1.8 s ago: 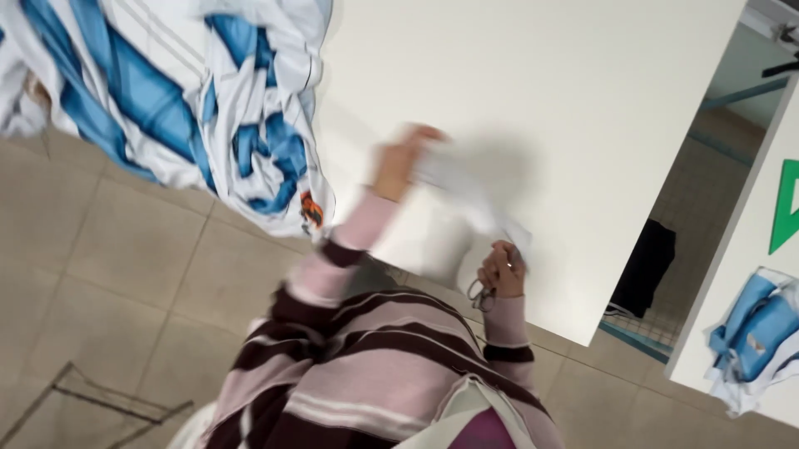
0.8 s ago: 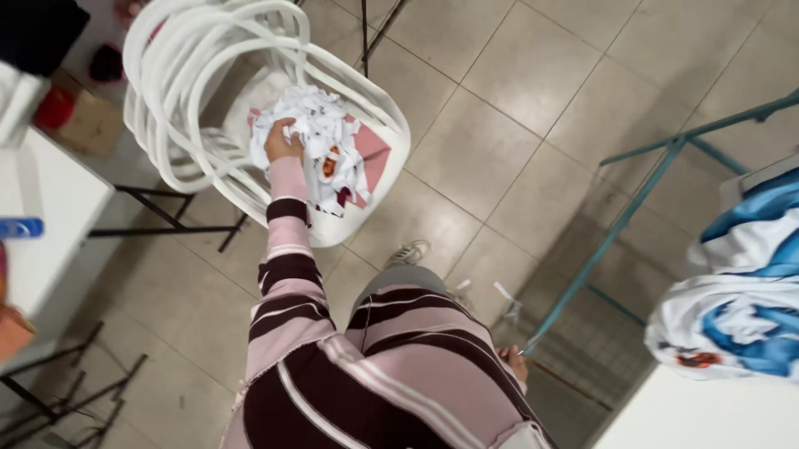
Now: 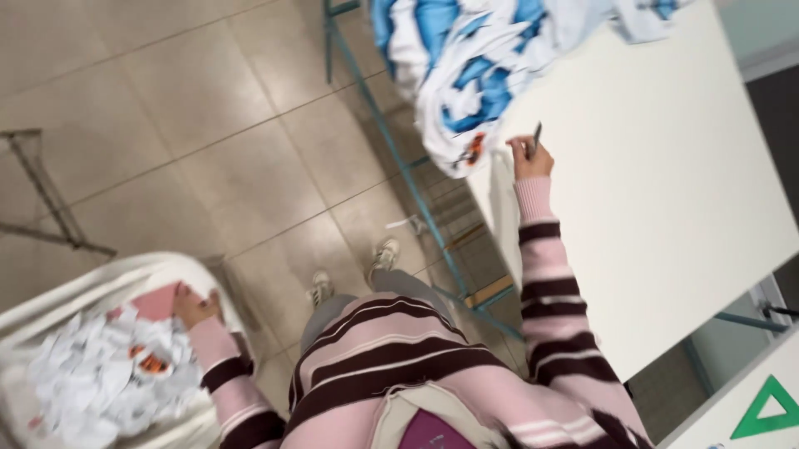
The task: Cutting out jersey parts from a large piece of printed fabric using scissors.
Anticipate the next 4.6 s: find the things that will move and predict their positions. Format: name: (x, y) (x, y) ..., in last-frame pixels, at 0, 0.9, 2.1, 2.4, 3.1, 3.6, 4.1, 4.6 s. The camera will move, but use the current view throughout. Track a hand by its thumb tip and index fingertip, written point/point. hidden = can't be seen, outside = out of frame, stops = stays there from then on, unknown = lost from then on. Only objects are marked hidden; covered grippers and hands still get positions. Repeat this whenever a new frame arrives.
metal scissors: (534, 141) (701, 260) hidden hidden hidden (692, 358) (630, 373) (585, 390)
blue and white printed jersey fabric: (487, 62) (515, 60) (569, 93) (658, 53) outside (558, 51) (526, 82) (517, 82)
left hand: (216, 285)/(185, 278) (428, 170)/(425, 147) outside outside outside outside outside outside
right hand: (511, 141)/(510, 143) (744, 250)/(731, 249) (745, 427)/(735, 403) outside unknown

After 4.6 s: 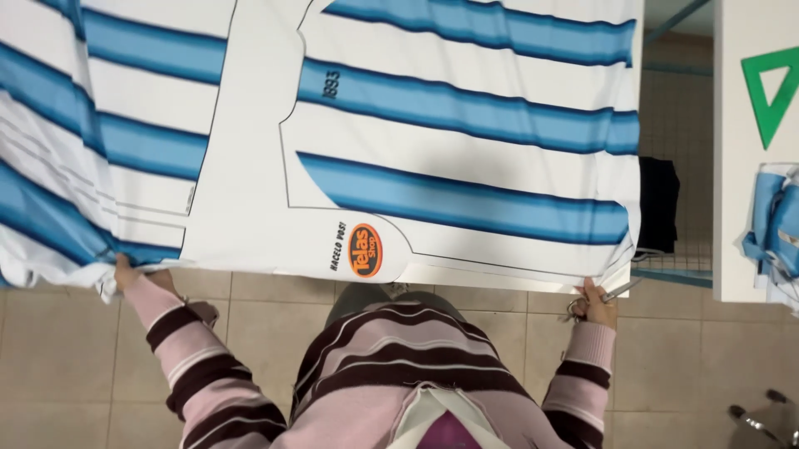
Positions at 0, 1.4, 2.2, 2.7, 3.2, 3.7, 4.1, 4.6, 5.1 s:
metal scissors: (604, 297) (437, 301) (420, 285) (422, 285) (421, 277) (418, 262) (420, 263) (418, 258) (416, 247)
blue and white printed jersey fabric: (300, 137) (342, 186) (338, 201) (337, 205) (335, 205) (334, 202) (334, 204) (336, 204) (341, 200)
left hand: (113, 245)/(120, 235) (386, 256)/(390, 266) (387, 269)/(390, 267) (386, 269)/(391, 268) (387, 269)/(390, 269) (386, 269)/(390, 269) (385, 268)/(387, 265) stops
right hand: (587, 275)/(588, 286) (432, 321)/(435, 321) (407, 295)/(412, 300) (408, 298)/(417, 305) (412, 294)/(420, 304) (407, 278)/(421, 288) (410, 282)/(427, 288) (410, 277)/(423, 284) (408, 265)/(424, 272)

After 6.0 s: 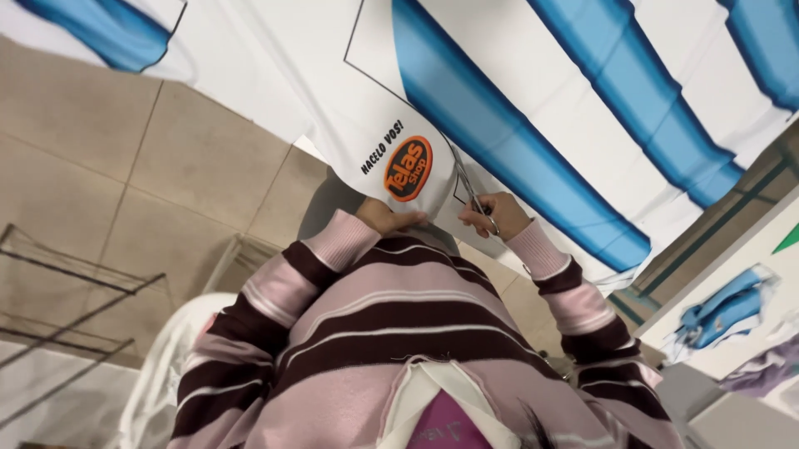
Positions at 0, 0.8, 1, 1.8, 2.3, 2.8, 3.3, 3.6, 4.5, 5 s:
metal scissors: (473, 195) (475, 183) (477, 183) (472, 164) (476, 161) (463, 149) (460, 146) (461, 146) (447, 134) (449, 133)
blue and white printed jersey fabric: (437, 75) (469, 82) (466, 82) (466, 76) (467, 70) (464, 63) (459, 62) (458, 63) (455, 54) (454, 54)
left hand: (421, 220)/(413, 195) (425, 219)/(413, 186) (425, 221)/(411, 187) (423, 221)/(411, 188) (422, 220)/(409, 186) stops
right hand: (459, 218)/(468, 227) (463, 206)/(476, 212) (466, 207)/(477, 211) (463, 190)/(473, 191) (469, 189)/(488, 188) (453, 176)/(465, 175) (454, 176)/(466, 174) (454, 175)/(471, 173) (438, 165)/(456, 163) (442, 163)/(463, 161)

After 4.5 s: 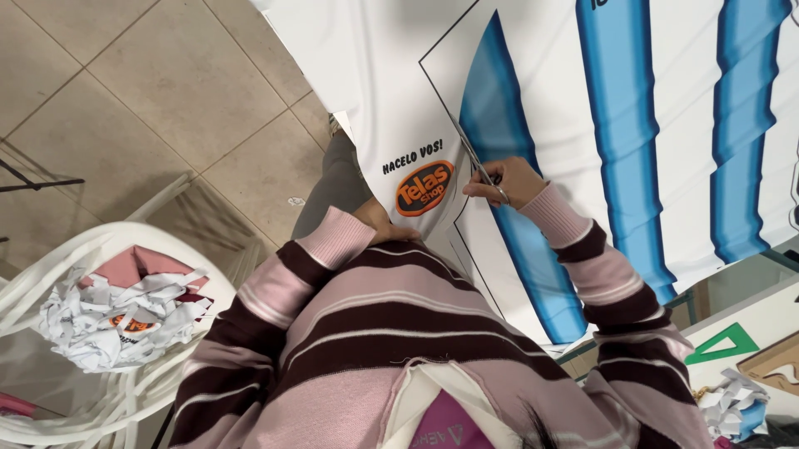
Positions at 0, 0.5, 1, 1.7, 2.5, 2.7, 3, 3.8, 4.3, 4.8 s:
metal scissors: (481, 167) (481, 167) (473, 156) (467, 145) (460, 134) (462, 133) (458, 128) (454, 113) (461, 132) (577, 279)
blue and white printed jersey fabric: (518, 100) (514, 99) (518, 94) (513, 99) (514, 94) (514, 93) (514, 92) (510, 87) (525, 66) outside
left hand: (417, 237)/(417, 193) (416, 237)/(414, 196) (416, 239)/(417, 187) (414, 239)/(414, 185) (414, 239)/(414, 187) (414, 240)/(414, 188) (414, 240)/(414, 188) (414, 241)/(421, 177) (383, 186)/(394, 160) outside
right hand: (463, 191)/(476, 196) (465, 191)/(482, 197) (454, 180)/(468, 185) (454, 174)/(472, 182) (444, 161)/(460, 167) (446, 159)/(461, 166) (445, 157)/(459, 164) (438, 143)/(456, 152) (448, 167)/(459, 161) (560, 261)/(591, 272)

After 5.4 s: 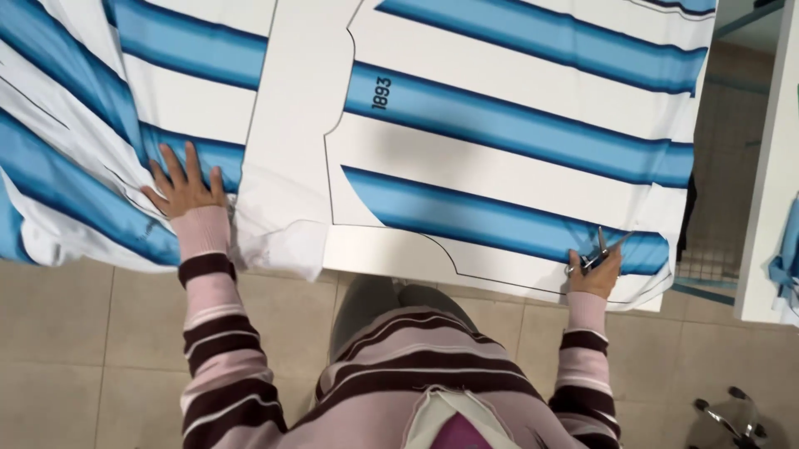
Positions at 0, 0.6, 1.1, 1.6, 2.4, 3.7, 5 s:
metal scissors: (597, 257) (431, 269) (342, 271) (343, 262) (347, 261) (348, 243) (349, 223)
blue and white printed jersey fabric: (350, 125) (294, 158) stops
left hand: (217, 164)/(187, 136) (303, 208)/(297, 169) (302, 229)/(300, 190) stops
right hand: (567, 250)/(618, 240) (420, 277)/(427, 266) (329, 285)/(334, 286) (325, 275)/(333, 282) (329, 277)/(336, 286) (327, 256)/(338, 266) (329, 235)/(338, 247)

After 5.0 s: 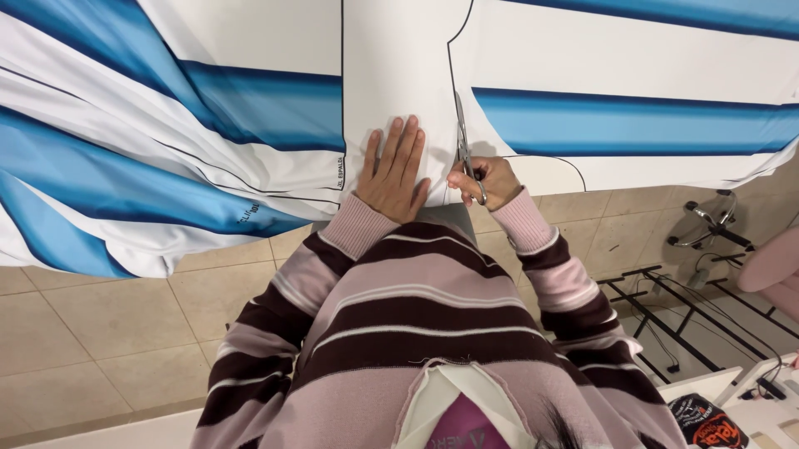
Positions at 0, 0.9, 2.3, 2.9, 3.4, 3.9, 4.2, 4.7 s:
metal scissors: (467, 153) (466, 150) (462, 117) (462, 114) (459, 100) (458, 98) (452, 105) (677, 111)
blue and white printed jersey fabric: (399, 94) (399, 94) (399, 94) (399, 94) (399, 94) (399, 94) (399, 94) outside
left hand: (425, 178)/(416, 131) (424, 179)/(415, 131) (423, 176)/(415, 129) (422, 176)/(414, 129) (423, 175)/(414, 128) (424, 175)/(416, 130) (417, 169)/(421, 161) outside
right hand: (449, 176)/(454, 183) (450, 174)/(458, 185) (443, 139)/(452, 153) (443, 138)/(459, 154) (440, 120)/(446, 133) (438, 118)/(452, 137) (438, 128)/(442, 139) (640, 107)/(690, 92)

